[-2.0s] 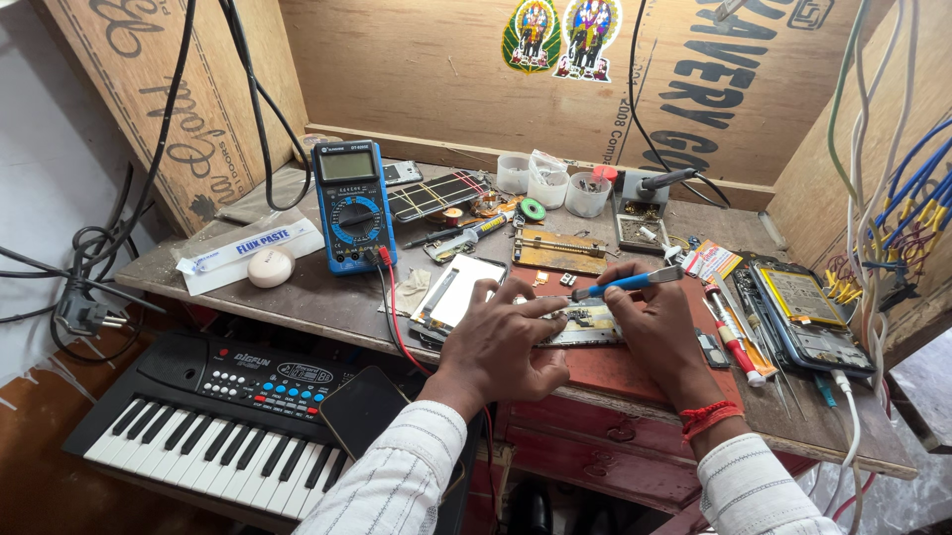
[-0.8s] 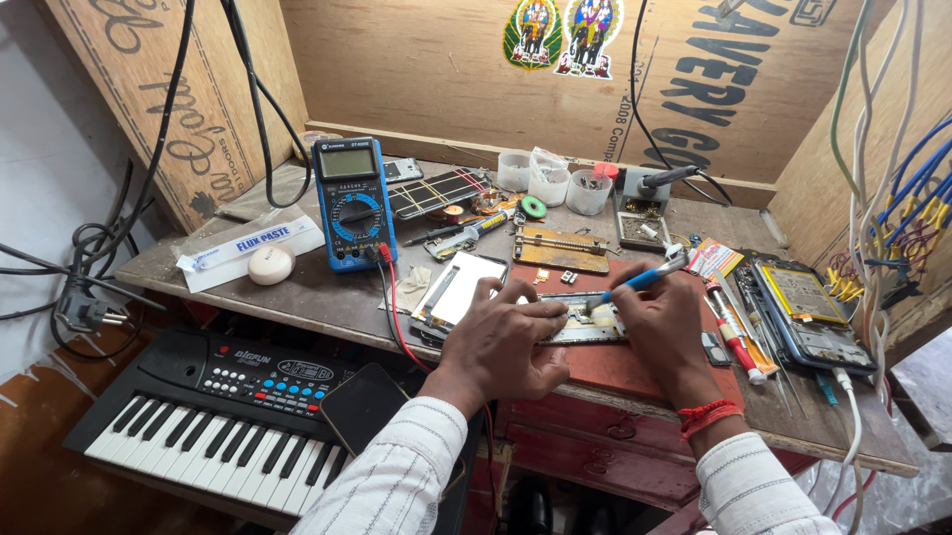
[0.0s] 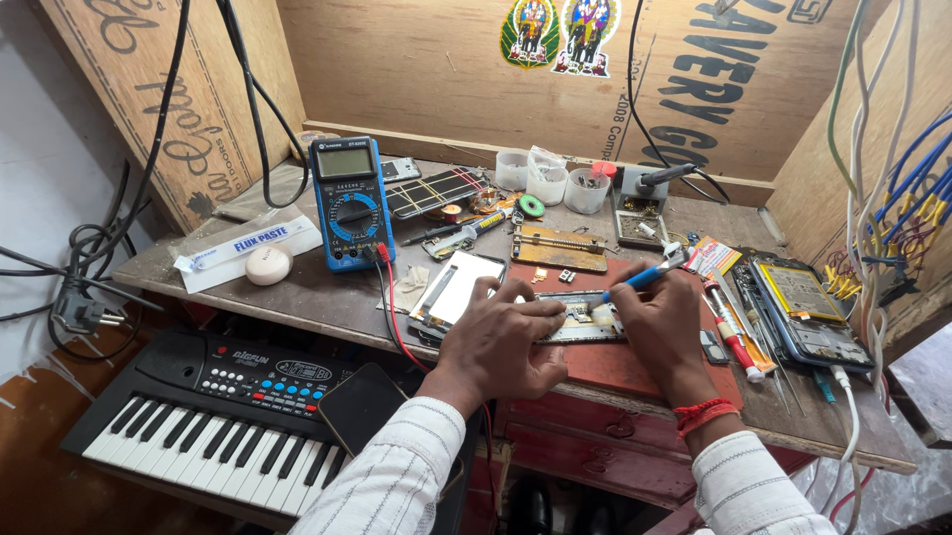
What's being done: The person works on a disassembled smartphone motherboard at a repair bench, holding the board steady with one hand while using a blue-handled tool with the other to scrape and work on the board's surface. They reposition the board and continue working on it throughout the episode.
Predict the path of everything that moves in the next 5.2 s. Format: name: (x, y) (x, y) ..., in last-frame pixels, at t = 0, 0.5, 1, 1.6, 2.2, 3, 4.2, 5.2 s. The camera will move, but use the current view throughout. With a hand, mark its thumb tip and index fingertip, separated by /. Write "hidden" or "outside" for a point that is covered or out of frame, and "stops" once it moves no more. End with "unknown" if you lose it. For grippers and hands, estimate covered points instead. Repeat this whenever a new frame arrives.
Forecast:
blue-handled scraping tool: (640, 279) (643, 278) (626, 287) (640, 281) (635, 285) (619, 284) (648, 278) (619, 273)
left hand: (558, 359)/(559, 324) (557, 358)/(558, 326) (558, 360)/(559, 325) (558, 359)/(559, 323) (559, 360)/(558, 325) (557, 360)/(565, 288) (552, 358)/(567, 325) (553, 358)/(567, 327)
right hand: (621, 287)/(620, 293) (627, 286)/(624, 290) (606, 296)/(602, 295) (621, 289)/(618, 295) (614, 292)/(613, 298) (587, 304)/(595, 277) (627, 261)/(609, 267) (598, 283)/(601, 283)

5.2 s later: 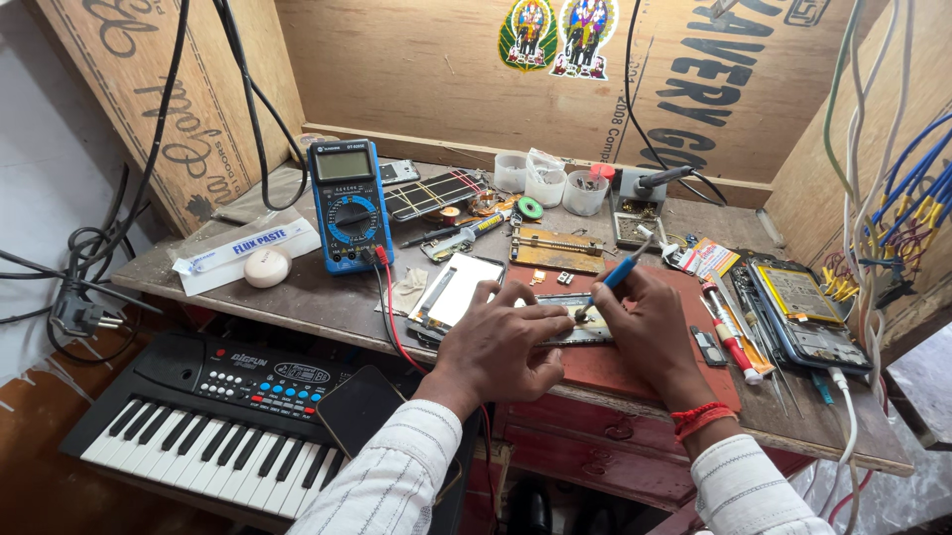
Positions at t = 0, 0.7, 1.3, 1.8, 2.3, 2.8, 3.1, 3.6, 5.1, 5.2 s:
blue-handled scraping tool: (617, 275) (621, 273) (640, 271) (617, 278) (619, 277) (637, 269) (630, 275) (617, 285) (625, 284) (628, 281)
right hand: (596, 285)/(600, 285) (600, 284)/(604, 286) (620, 280)/(621, 284) (599, 292)/(603, 293) (601, 289)/(605, 292) (612, 271)/(612, 274) (604, 281)/(604, 278) (592, 292)/(596, 278) (603, 283)/(605, 291) (606, 279)/(605, 284)

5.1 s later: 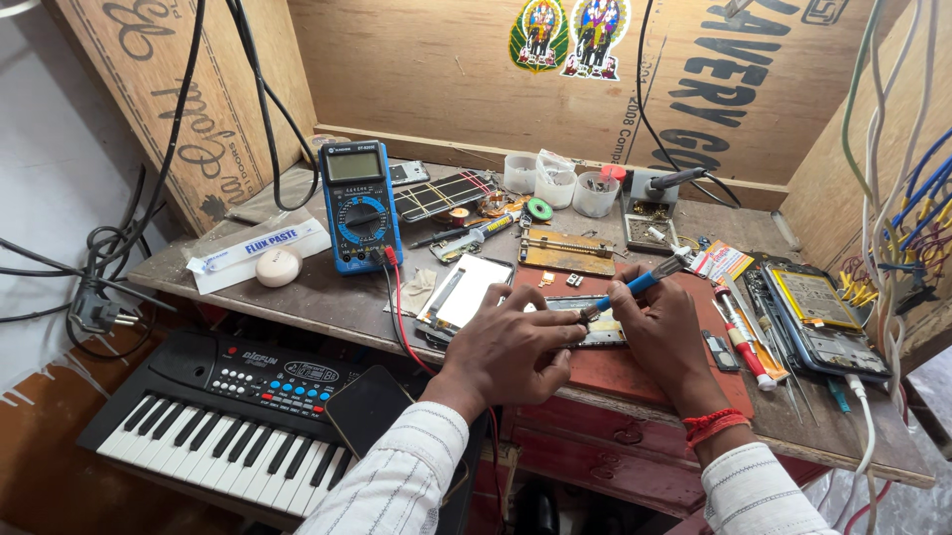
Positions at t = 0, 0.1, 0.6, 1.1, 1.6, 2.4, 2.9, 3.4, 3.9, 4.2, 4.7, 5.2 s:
left hand: (564, 358)/(579, 338) (563, 359)/(579, 339) (564, 359)/(579, 336) (564, 358)/(579, 335) (565, 359)/(581, 335) (562, 356)/(587, 289) (558, 355)/(582, 293) (558, 359)/(575, 306) (560, 361)/(575, 326) stops
right hand: (612, 285)/(615, 294) (616, 282)/(615, 287) (613, 280)/(612, 283) (617, 279)/(620, 285) (621, 281)/(624, 288) (612, 277)/(608, 277) (580, 316)/(604, 290) (617, 280)/(613, 268) (614, 287)/(608, 283) (605, 295)/(602, 298) (609, 293)/(605, 292) (613, 290)/(608, 288)

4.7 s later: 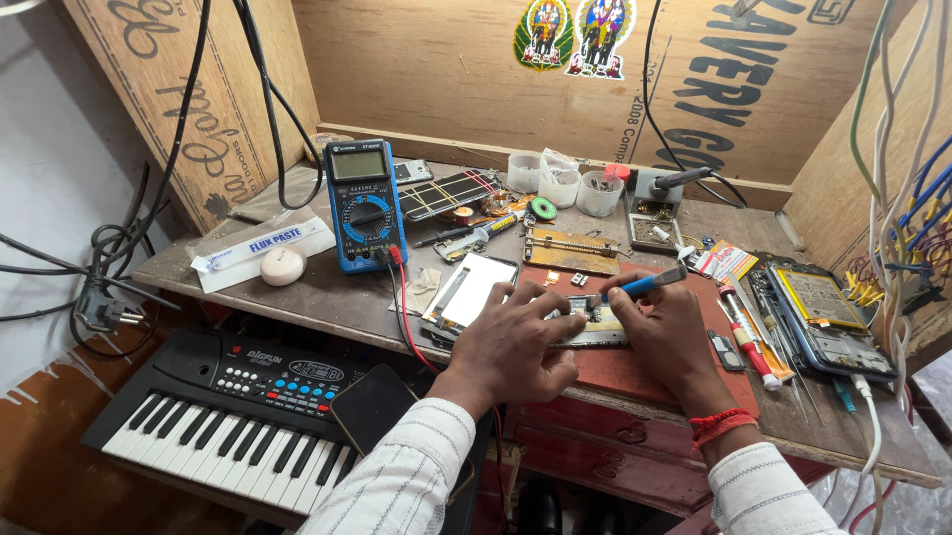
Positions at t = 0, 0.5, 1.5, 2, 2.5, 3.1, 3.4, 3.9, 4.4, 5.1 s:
blue-handled scraping tool: (637, 287) (639, 284) (636, 290) (652, 284) (656, 283) (653, 286) (654, 286) (657, 283) (651, 282) (637, 284)
right hand: (612, 293)/(608, 292) (616, 290)/(611, 287) (612, 295)/(608, 293) (628, 285)/(621, 288) (630, 282)/(623, 287) (626, 295)/(620, 301) (630, 294)/(626, 298) (630, 291)/(626, 297) (627, 290)/(620, 295) (612, 290)/(608, 290)

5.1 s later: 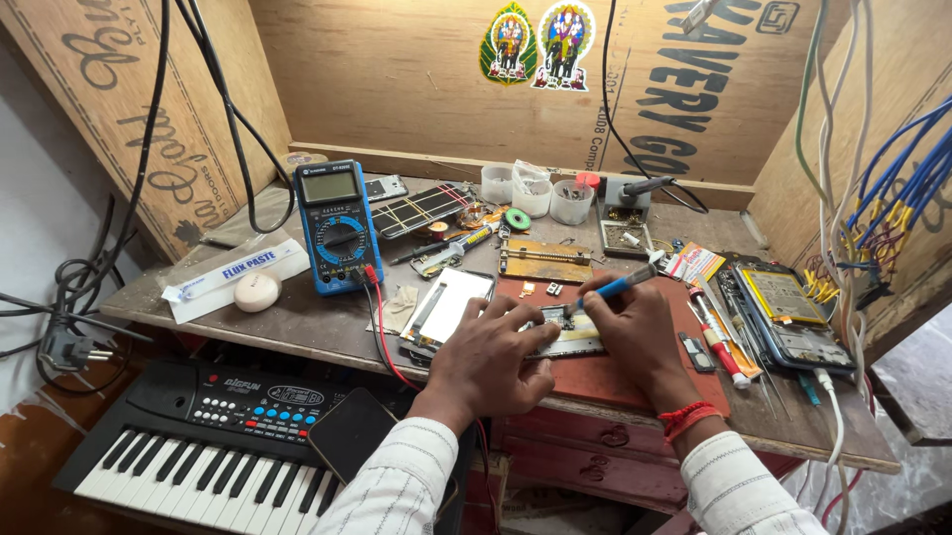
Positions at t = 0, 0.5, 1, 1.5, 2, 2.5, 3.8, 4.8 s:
right hand: (589, 296)/(586, 296) (597, 297)/(593, 298) (602, 283)/(594, 293) (591, 296)/(591, 284) (588, 289)/(582, 269) (581, 295)/(572, 281) (603, 281)/(600, 290) (598, 285)/(601, 297)

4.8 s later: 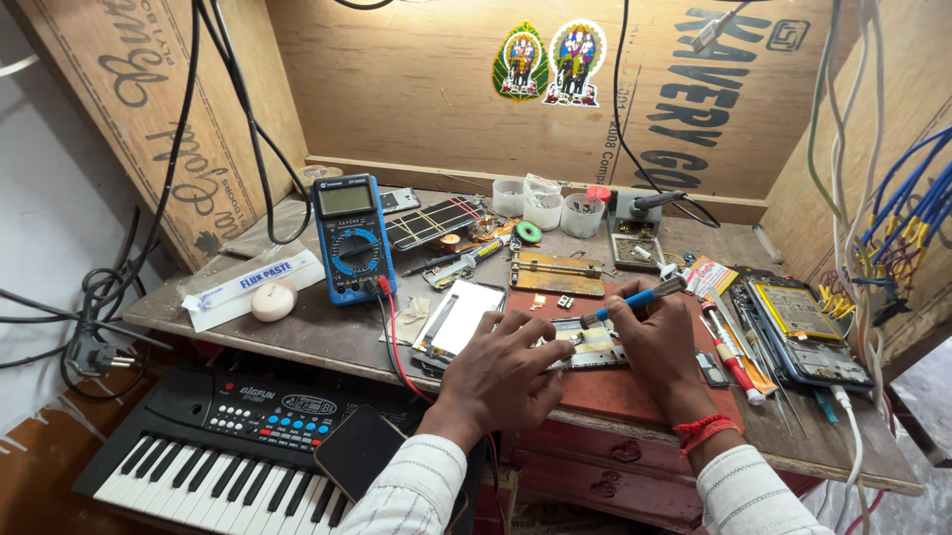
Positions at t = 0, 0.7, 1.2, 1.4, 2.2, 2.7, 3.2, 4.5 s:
left hand: (560, 376)/(565, 355) (554, 378)/(561, 357) (555, 379)/(562, 359) (555, 379)/(562, 359) (555, 377)/(563, 358) (557, 379)/(565, 359) (558, 378)/(566, 358) (556, 382)/(576, 332)
right hand: (609, 298)/(612, 310) (609, 304)/(610, 314) (611, 303)/(612, 312) (598, 310)/(601, 317) (604, 308)/(605, 311) (605, 309)/(606, 314) (602, 311)/(603, 317) (586, 332)/(594, 305)

